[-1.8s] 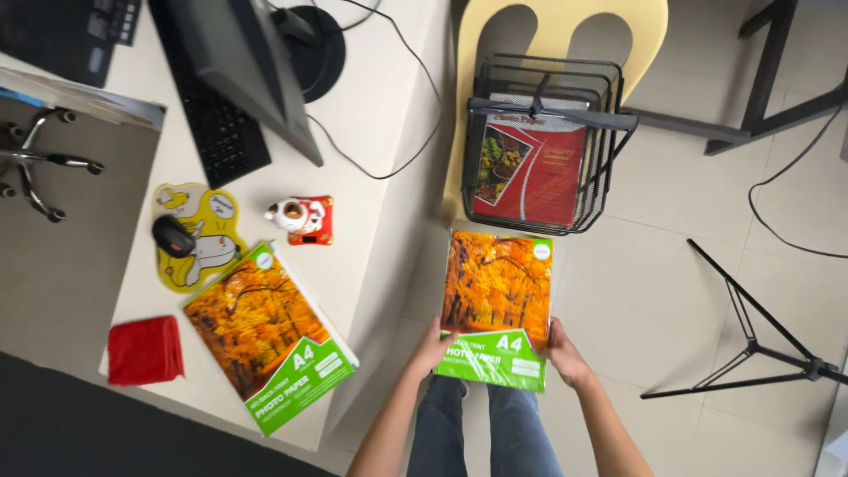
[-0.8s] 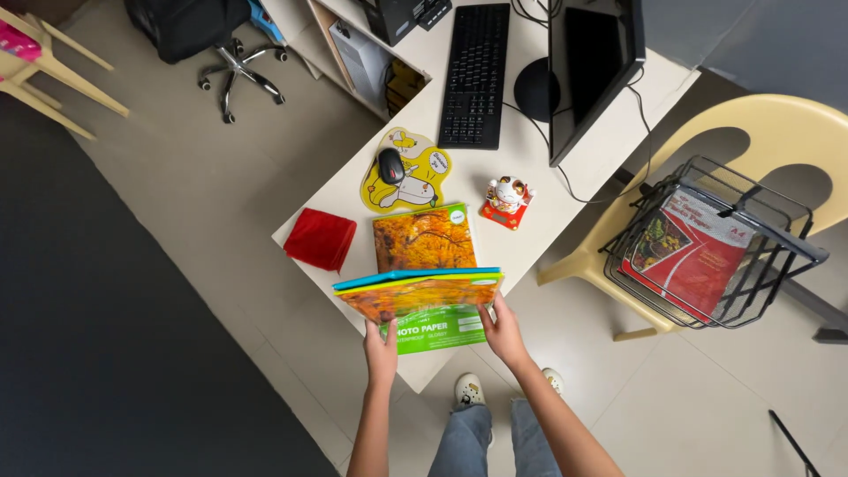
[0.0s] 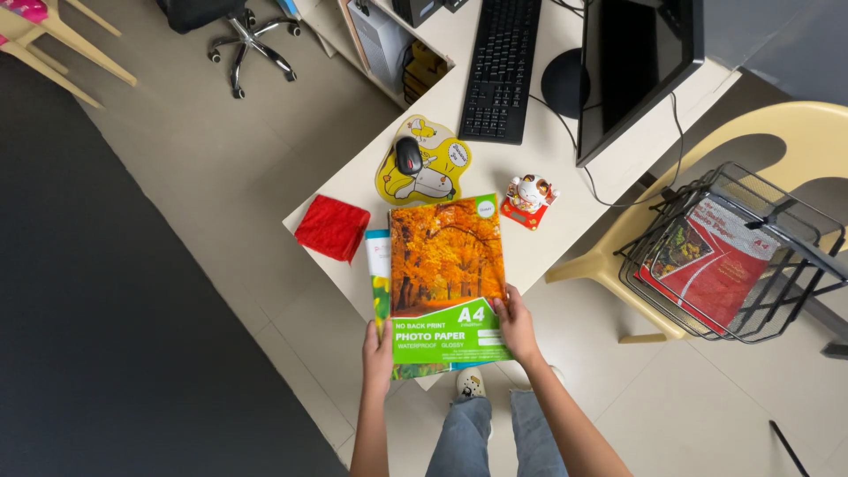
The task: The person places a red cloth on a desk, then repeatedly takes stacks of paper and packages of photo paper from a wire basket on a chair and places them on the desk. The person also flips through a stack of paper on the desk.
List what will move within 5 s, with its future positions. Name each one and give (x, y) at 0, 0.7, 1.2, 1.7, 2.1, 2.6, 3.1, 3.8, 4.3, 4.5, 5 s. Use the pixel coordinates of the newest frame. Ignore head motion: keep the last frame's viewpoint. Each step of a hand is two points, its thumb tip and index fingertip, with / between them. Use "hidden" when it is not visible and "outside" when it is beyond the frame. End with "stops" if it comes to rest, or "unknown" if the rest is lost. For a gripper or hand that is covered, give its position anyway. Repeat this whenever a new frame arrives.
orange and green autumn photo paper pack: (448, 278) (437, 284) (460, 301) (460, 301) (460, 301) (460, 260) (456, 261) (382, 292) (398, 284) (442, 283) (473, 278)
blue and white photo paper pack with chick picture: (380, 285) (330, 306) (399, 307) (463, 289) (466, 285) (478, 281) (479, 283) (482, 284) (486, 285) (504, 274) hidden
left hand: (390, 322)/(391, 323) (307, 330)/(311, 334) (355, 331)/(362, 325) (414, 308)/(414, 303) (421, 325)/(415, 311) (433, 306)/(415, 297) (440, 301)/(423, 292) (357, 321)/(339, 313) (365, 316)/(353, 307) (397, 305)/(390, 297) (430, 301)/(421, 290)
right hand: (496, 300)/(499, 284) (496, 293)/(504, 278) (489, 310)/(465, 314) (512, 308)/(516, 289) (508, 308)/(511, 302) (524, 303)/(527, 298) (528, 302)/(531, 298) (525, 306)/(529, 301) (517, 311)/(523, 303) (513, 312)/(520, 302) (527, 304)/(518, 298)

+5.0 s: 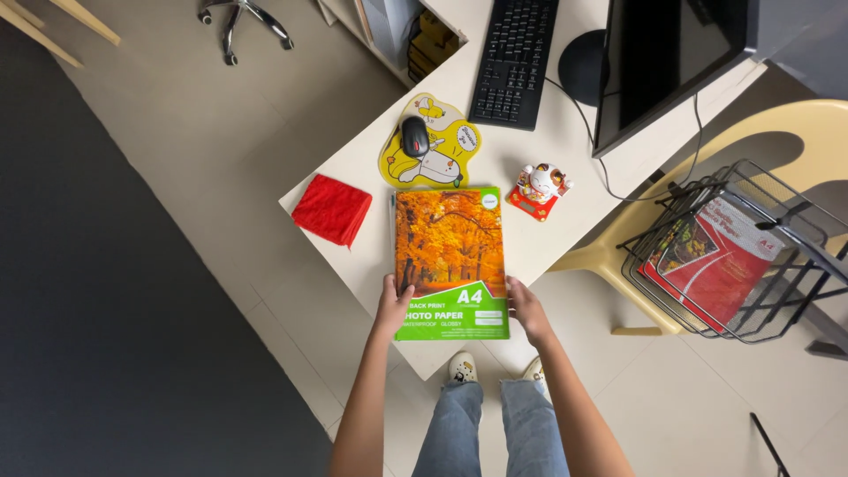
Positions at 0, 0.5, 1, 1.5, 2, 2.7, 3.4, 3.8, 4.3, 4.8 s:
orange and green autumn photo paper pack: (450, 262) (463, 257) (527, 371) stops
red RC satin photo paper pack: (712, 262) (712, 262) (712, 262) (712, 262) (712, 262) (712, 262) (712, 262) (732, 331) (700, 362) (668, 392)
left hand: (413, 285)/(403, 274) (418, 303)/(394, 278) (545, 343)/(549, 333) (603, 359)/(604, 337) (623, 344)/(627, 321) (639, 342)/(642, 339) (624, 333)/(620, 330) (598, 355)/(596, 355) (561, 347)/(565, 359) (584, 353)/(581, 354)
right hand: (512, 283)/(503, 278) (500, 299)/(509, 274) (572, 354)/(587, 332) (694, 421)/(702, 407) (724, 395)/(738, 378) (709, 404)/(709, 394) (717, 400)/(718, 388) (715, 397)/(713, 396) (693, 405)/(683, 388) (671, 440)/(654, 424)

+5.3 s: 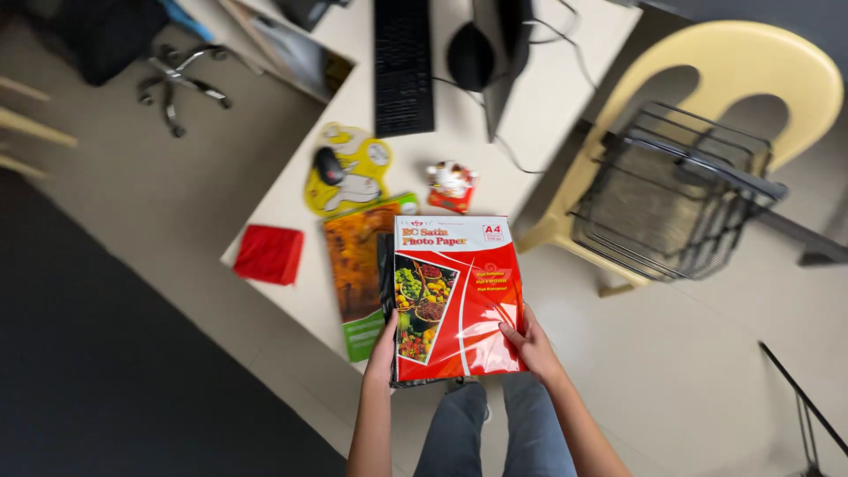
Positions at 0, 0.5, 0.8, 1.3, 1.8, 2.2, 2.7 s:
red RC satin photo paper pack: (457, 298) (387, 269) (388, 275) (433, 263) stops
black plastic-wrapped paper pack: (387, 291) (277, 335) (267, 332) (379, 281) (381, 271) (381, 271) (374, 291)
left hand: (394, 313)/(409, 311) (252, 347)/(257, 343) (222, 335)/(234, 329) (335, 285)/(341, 280) (343, 297)/(336, 280) (338, 296)/(327, 276) (386, 330)/(371, 304)
right hand: (501, 323)/(503, 301) (423, 287)/(428, 269) (421, 301)/(432, 271) (444, 284)/(442, 281) (423, 301)/(437, 279) (428, 299)/(437, 295) (449, 336)/(455, 315)

